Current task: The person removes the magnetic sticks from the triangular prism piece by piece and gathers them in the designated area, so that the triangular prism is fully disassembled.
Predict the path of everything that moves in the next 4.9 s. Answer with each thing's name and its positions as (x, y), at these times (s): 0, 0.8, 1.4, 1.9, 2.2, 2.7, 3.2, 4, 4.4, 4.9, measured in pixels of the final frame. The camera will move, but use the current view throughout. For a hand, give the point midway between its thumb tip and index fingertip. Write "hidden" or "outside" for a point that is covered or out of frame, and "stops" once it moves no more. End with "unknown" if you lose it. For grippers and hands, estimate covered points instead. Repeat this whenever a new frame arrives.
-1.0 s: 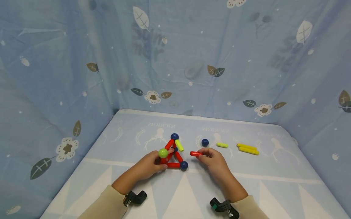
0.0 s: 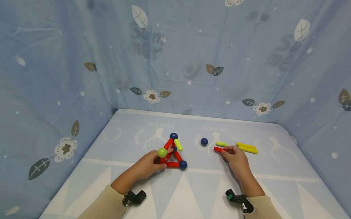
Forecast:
dark blue magnetic ball: (183, 165) (183, 165) (183, 165) (183, 165) (183, 165) (183, 165) (183, 165) (184, 164) (187, 157) (191, 157)
short red magnetic stick: (173, 165) (173, 165) (173, 165) (173, 165) (173, 165) (173, 165) (173, 165) (173, 165) (177, 161) (181, 161)
short red magnetic stick: (178, 156) (178, 156) (178, 156) (178, 156) (178, 156) (178, 156) (178, 156) (178, 156) (181, 152) (184, 152)
short lime green magnetic stick: (178, 145) (178, 145) (178, 145) (178, 145) (178, 145) (178, 145) (178, 145) (178, 145) (169, 138) (160, 139)
left hand: (165, 162) (166, 161) (165, 162) (165, 162) (166, 162) (166, 161) (165, 161) (167, 158) (166, 153) (157, 152)
right hand: (221, 150) (225, 148) (226, 148) (226, 148) (227, 148) (222, 148) (201, 154) (179, 165) (182, 157) (187, 157)

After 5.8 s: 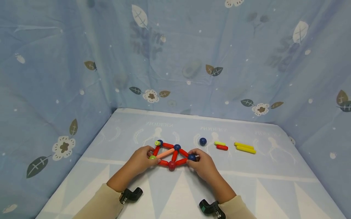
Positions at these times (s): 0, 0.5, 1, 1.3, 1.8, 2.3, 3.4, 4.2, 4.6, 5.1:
dark blue magnetic ball: (192, 158) (193, 158) (193, 158) (194, 157) (197, 154) (201, 137) (198, 139) stops
right hand: (186, 159) (186, 159) (186, 160) (187, 159) (191, 154) (197, 136) (194, 139) (194, 140) (196, 137) (189, 144)

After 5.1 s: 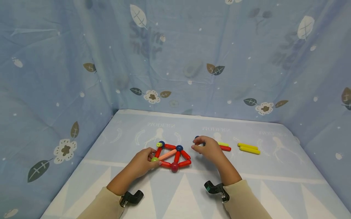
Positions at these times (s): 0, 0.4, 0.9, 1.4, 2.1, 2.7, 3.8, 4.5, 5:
short red magnetic stick: (185, 164) (185, 164) (184, 164) (186, 165) (186, 165) (185, 167) (207, 157) (225, 152) (225, 152)
right hand: (191, 146) (185, 159) (185, 165) (185, 166) (183, 167) (183, 168) (206, 157) (226, 151) (228, 151)

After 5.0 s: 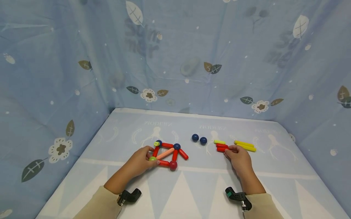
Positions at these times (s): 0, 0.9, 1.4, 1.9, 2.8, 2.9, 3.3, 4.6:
right hand: (225, 149) (225, 149) (214, 151) (193, 156) (179, 153) (179, 153) (181, 151) (182, 153)

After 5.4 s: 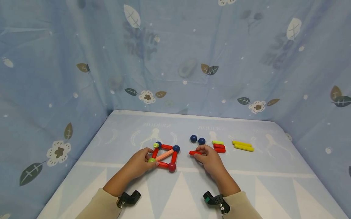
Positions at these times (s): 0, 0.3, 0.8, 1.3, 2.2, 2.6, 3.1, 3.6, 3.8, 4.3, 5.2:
magnetic stick and ball structure: (165, 156) (165, 156) (164, 155) (165, 156) (165, 156) (165, 155) (165, 157) (166, 161) (165, 163) (164, 168) (165, 170)
short red magnetic stick: (195, 153) (202, 154) (214, 154) (219, 153) stops
short lime green magnetic stick: (156, 145) (156, 145) (156, 145) (156, 145) (156, 145) (156, 145) (158, 145) (161, 147) (162, 148) (164, 152) (166, 155)
right hand: (194, 154) (200, 155) (215, 153) (220, 153) (223, 153) (224, 151) (198, 151) (177, 149) (172, 148) (167, 155) (165, 157)

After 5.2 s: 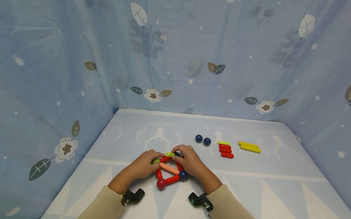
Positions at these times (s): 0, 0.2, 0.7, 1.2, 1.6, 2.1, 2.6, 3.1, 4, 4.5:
short lime green magnetic stick: (171, 155) (170, 155) (170, 155) (171, 154) (173, 152) (182, 153) (196, 155) (208, 159) (227, 158) (229, 158)
right hand: (170, 156) (170, 156) (170, 156) (170, 155) (172, 154) (182, 154) (196, 158) (209, 161) (229, 160) (231, 160)

